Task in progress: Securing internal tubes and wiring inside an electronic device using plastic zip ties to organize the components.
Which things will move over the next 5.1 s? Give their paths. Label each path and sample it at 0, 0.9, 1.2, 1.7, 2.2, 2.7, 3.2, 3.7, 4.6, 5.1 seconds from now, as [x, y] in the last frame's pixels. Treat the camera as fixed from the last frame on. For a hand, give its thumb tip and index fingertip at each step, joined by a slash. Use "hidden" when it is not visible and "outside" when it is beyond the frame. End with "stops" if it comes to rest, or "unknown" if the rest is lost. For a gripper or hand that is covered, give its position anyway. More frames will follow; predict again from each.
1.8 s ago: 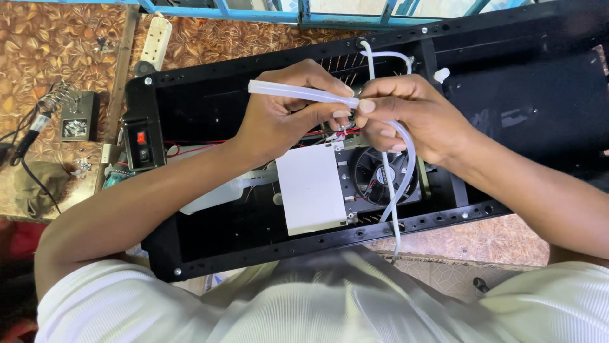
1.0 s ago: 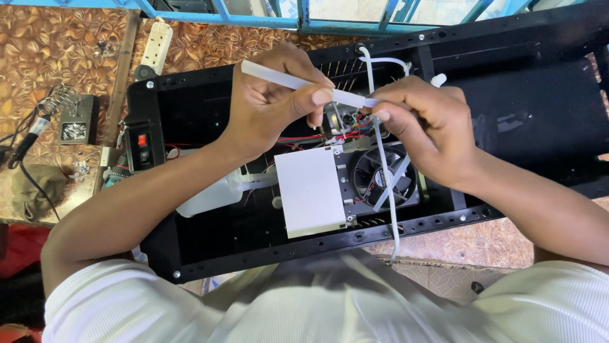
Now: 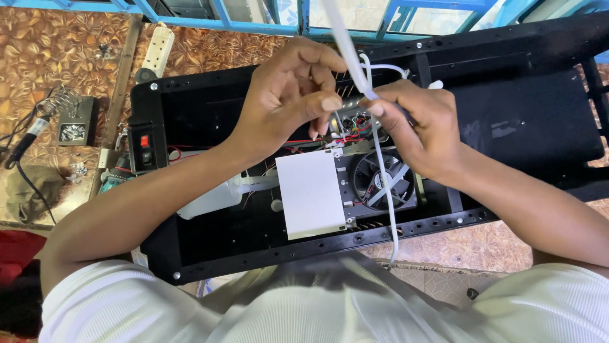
short wide translucent tube: [344, 43] [295, 75] [288, 68] [287, 63] [286, 70] [297, 54] [300, 53] [293, 51] [300, 60] [292, 58]
long thin flexible translucent hose: [400, 173] [408, 166] [404, 166] [391, 176] [392, 172] [400, 122] [395, 167] [398, 161] stops
left hand: [337, 102]/[339, 71] [325, 92]/[350, 88] [322, 82]/[344, 80] [320, 78]/[331, 91] [324, 88]/[341, 80] [305, 75]/[330, 59] [313, 76]/[325, 66] [307, 73]/[313, 70] [310, 80]/[331, 62] [309, 72]/[315, 70]
right hand: [376, 108]/[360, 103] [370, 104]/[356, 132] [364, 110]/[354, 126] [358, 121]/[354, 108] [379, 115]/[360, 102] [373, 109]/[371, 99] [374, 108]/[360, 103] [364, 105]/[350, 114] [365, 103]/[354, 111] [365, 110]/[354, 112]

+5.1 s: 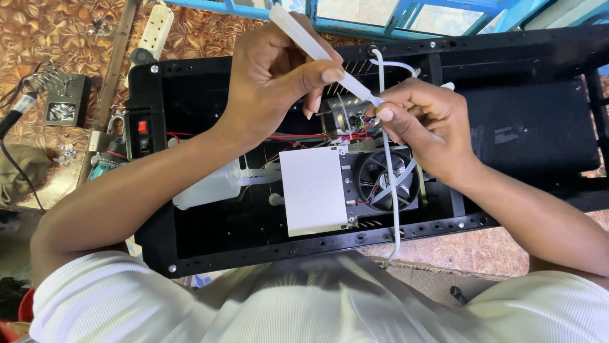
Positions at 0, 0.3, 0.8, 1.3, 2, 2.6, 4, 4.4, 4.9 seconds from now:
short wide translucent tube: [317, 51] [310, 54] [290, 59] [291, 58] [320, 56] [315, 50] [383, 150] [383, 145] [375, 128]
long thin flexible translucent hose: [410, 166] [409, 168] [406, 170] [405, 171] [410, 169] [406, 173] [389, 184] [389, 177] [384, 180]
left hand: [335, 69]/[339, 66] [337, 68]/[318, 71] [331, 54]/[286, 89] [329, 49]/[296, 94] [335, 66]/[322, 64] [328, 60]/[317, 58] [372, 131]/[378, 119] [370, 128]/[375, 120] [364, 126]/[368, 116]
right hand: [383, 112]/[370, 112] [381, 115]/[370, 113] [376, 119]/[366, 116] [378, 117]/[367, 111] [395, 108]/[395, 112] [399, 108]/[384, 124] [362, 118]/[362, 128] [371, 118]/[362, 123] [359, 114]/[352, 113]

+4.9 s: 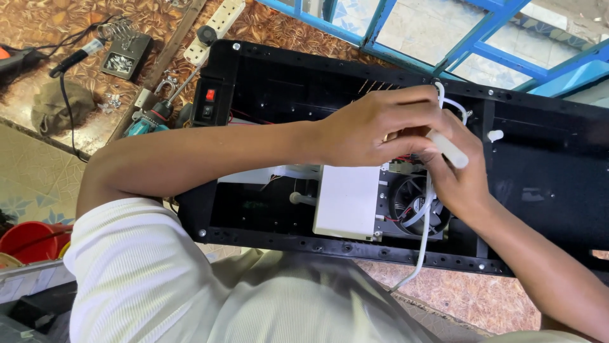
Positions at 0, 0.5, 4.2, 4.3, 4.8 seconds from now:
short wide translucent tube: [447, 149] hidden [386, 64] [381, 60] [393, 52]
long thin flexible translucent hose: [428, 202] [421, 215] [445, 147] [442, 146] [435, 97]
left hand: [437, 144]/[443, 137] [342, 15]/[345, 36] [416, 82]/[420, 89] [414, 83]/[422, 91] [412, 60]/[430, 91]
right hand: [422, 135]/[412, 133] [411, 158]/[410, 177] [457, 320]/outside [470, 247]/[457, 268] [451, 102]/[447, 98]

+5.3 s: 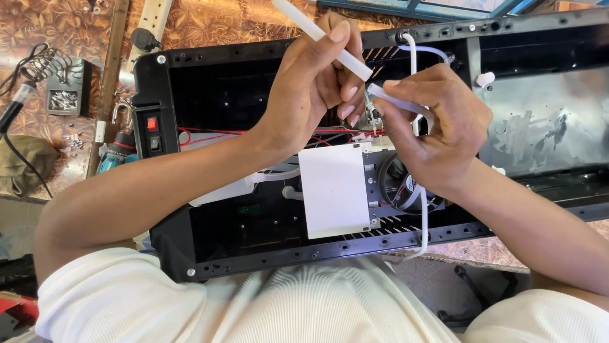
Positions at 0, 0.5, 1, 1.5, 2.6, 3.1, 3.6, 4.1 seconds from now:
short wide translucent tube: [318, 34] [324, 37] [325, 39] [324, 42] [321, 43] [322, 46] [324, 51] [326, 56]
long thin flexible translucent hose: [424, 112] [428, 109] [428, 105] [430, 104] [427, 104] [429, 106] [430, 102] [431, 100]
left hand: [343, 32]/[356, 66] [351, 38]/[359, 68] [352, 39]/[358, 66] [355, 46]/[356, 65] [357, 50]/[357, 64] [360, 56]/[360, 64] [362, 61]/[361, 70] [367, 65]/[363, 72]
right hand: [377, 97]/[395, 94] [381, 92]/[395, 88] [384, 86]/[393, 87] [387, 81]/[395, 84] [384, 80]/[399, 83] [385, 79]/[398, 86] [389, 74]/[405, 84] [389, 71]/[405, 84]

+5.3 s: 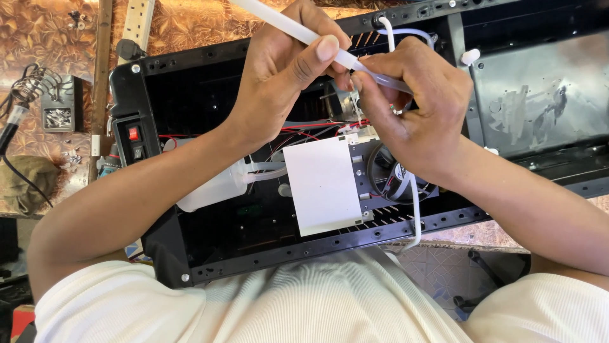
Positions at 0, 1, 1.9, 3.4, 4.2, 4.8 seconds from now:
left hand: [332, 46]/[342, 48] [332, 50]/[337, 54] [325, 36]/[337, 38] [332, 44]/[336, 44] [328, 35]/[337, 36] [329, 41]/[333, 44]
right hand: [358, 71]/[366, 70] [356, 69]/[361, 76] [363, 58]/[371, 53] stops

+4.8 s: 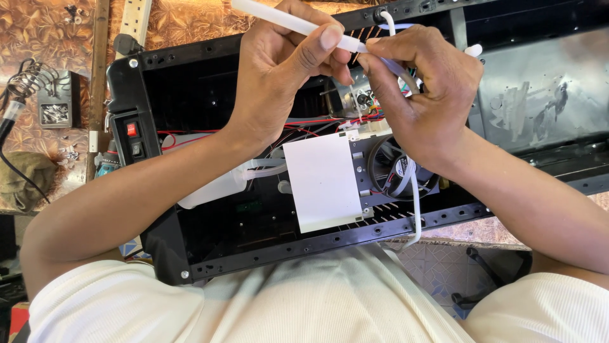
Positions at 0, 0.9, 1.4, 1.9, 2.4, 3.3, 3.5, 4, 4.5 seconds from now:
short wide translucent tube: [295, 24] [295, 26] [297, 29] [297, 31] [298, 34] [317, 21] [314, 22] stops
left hand: [333, 36]/[337, 40] [335, 37]/[339, 43] [335, 39]/[339, 46] [335, 42]/[339, 48] [335, 43]/[342, 47] [341, 39]/[361, 33] [344, 44]/[360, 34] [346, 48]/[360, 39] [346, 48]/[359, 41]
right hand: [365, 51]/[375, 53] [366, 52]/[375, 55] [365, 54]/[372, 56] [363, 54]/[367, 55] [360, 54]/[365, 56] [373, 56]/[387, 51] [374, 54]/[386, 57] [371, 58]/[383, 65] [371, 57]/[380, 70]

